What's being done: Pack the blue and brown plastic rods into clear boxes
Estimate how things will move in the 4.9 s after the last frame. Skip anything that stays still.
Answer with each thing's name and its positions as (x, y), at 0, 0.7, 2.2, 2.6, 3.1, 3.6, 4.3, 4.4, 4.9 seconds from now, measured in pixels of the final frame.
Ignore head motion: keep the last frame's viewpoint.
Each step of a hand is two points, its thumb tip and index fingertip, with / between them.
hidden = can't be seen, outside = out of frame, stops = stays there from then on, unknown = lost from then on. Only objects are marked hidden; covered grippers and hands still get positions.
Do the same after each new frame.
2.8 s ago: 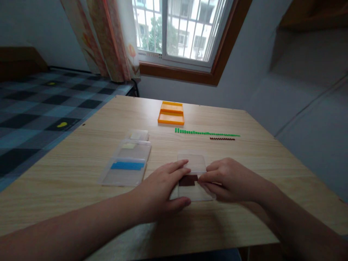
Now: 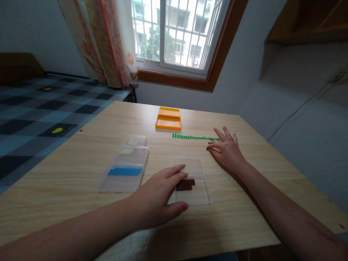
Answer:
small brown plastic rod: (207, 149) (205, 152) (196, 191) (194, 188) (193, 187) (194, 187) hidden hidden hidden
right hand: (209, 148)/(207, 149) (206, 153)/(205, 154) (204, 192)/(201, 199) (203, 191)/(205, 200) (202, 190)/(204, 199) (201, 191)/(204, 200) (213, 160)/(206, 163) (218, 146)/(213, 146) (212, 145)/(208, 141)

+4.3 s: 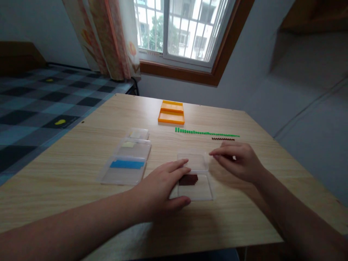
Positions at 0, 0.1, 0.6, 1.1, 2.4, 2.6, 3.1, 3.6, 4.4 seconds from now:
small brown plastic rod: (213, 138) (213, 138) (212, 139) (210, 144) (201, 188) (199, 185) (197, 182) (198, 180) hidden
right hand: (216, 156)/(209, 158) (222, 141)/(216, 141) (215, 140)/(211, 137) (212, 143)/(211, 142) (209, 190)/(204, 196) (206, 188)/(205, 195) (204, 187)/(207, 193) (205, 182)/(211, 190) (209, 178)/(207, 182)

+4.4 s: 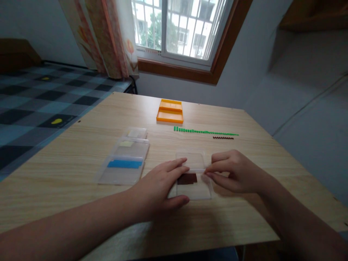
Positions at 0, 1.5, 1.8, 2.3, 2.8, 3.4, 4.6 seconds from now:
small brown plastic rod: (214, 138) (214, 138) (214, 138) (213, 139) (213, 141) (211, 147) (197, 190)
right hand: (208, 176)/(205, 181) (234, 138)/(232, 136) (229, 135)/(226, 133) (213, 139)/(210, 139) (213, 141)/(210, 142) (212, 146)/(211, 148) (203, 190)/(200, 197)

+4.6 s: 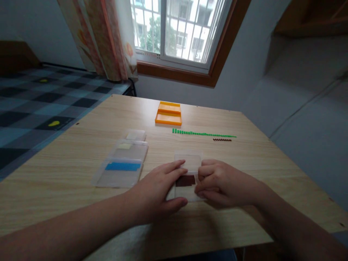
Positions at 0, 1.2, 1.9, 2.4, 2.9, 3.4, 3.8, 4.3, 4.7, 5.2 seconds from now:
small brown plastic rod: (196, 192) (194, 187) stops
small brown plastic rod: (214, 139) (214, 139) (214, 139) (214, 139) (213, 139) (212, 142) (211, 149) (211, 150) (208, 164) (197, 193)
right hand: (201, 193)/(199, 200) (201, 189)/(199, 195) (200, 188)/(199, 194) (224, 141)/(218, 140) (219, 139)/(215, 136) (214, 143)/(212, 142) (213, 148)/(211, 149) (213, 149)/(211, 151) (210, 165)/(207, 167) (201, 192)/(199, 198)

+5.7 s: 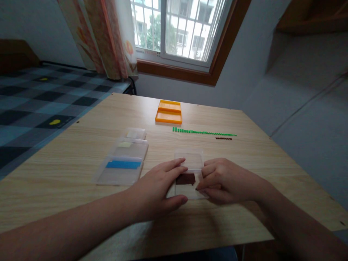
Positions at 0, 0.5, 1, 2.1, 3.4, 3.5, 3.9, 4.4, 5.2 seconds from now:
small brown plastic rod: (216, 138) (216, 138) (216, 138) (216, 138) (214, 138) (213, 140) (213, 143) (202, 170) (198, 180)
right hand: (205, 192)/(200, 198) (203, 187)/(200, 194) (202, 187)/(202, 194) (203, 190)/(205, 197) (216, 138)/(213, 138) (215, 139)/(212, 138) (215, 141)/(213, 142) (205, 169)/(204, 170) (204, 178)/(197, 183)

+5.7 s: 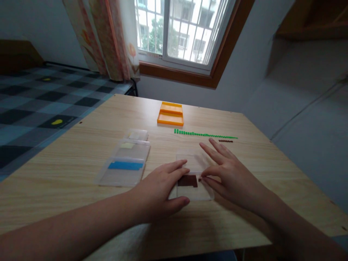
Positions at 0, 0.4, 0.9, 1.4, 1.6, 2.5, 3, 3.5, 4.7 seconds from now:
small brown plastic rod: (220, 141) (220, 141) (220, 141) (220, 141) (220, 141) (220, 141) (220, 141) (219, 140) (200, 184)
right hand: (204, 178)/(201, 180) (204, 179)/(197, 180) (203, 178)/(197, 179) (207, 175)/(201, 178) (208, 179)/(202, 182) (205, 179)/(200, 184) (228, 136)/(222, 135) (221, 141)/(217, 140) (206, 184)/(202, 190)

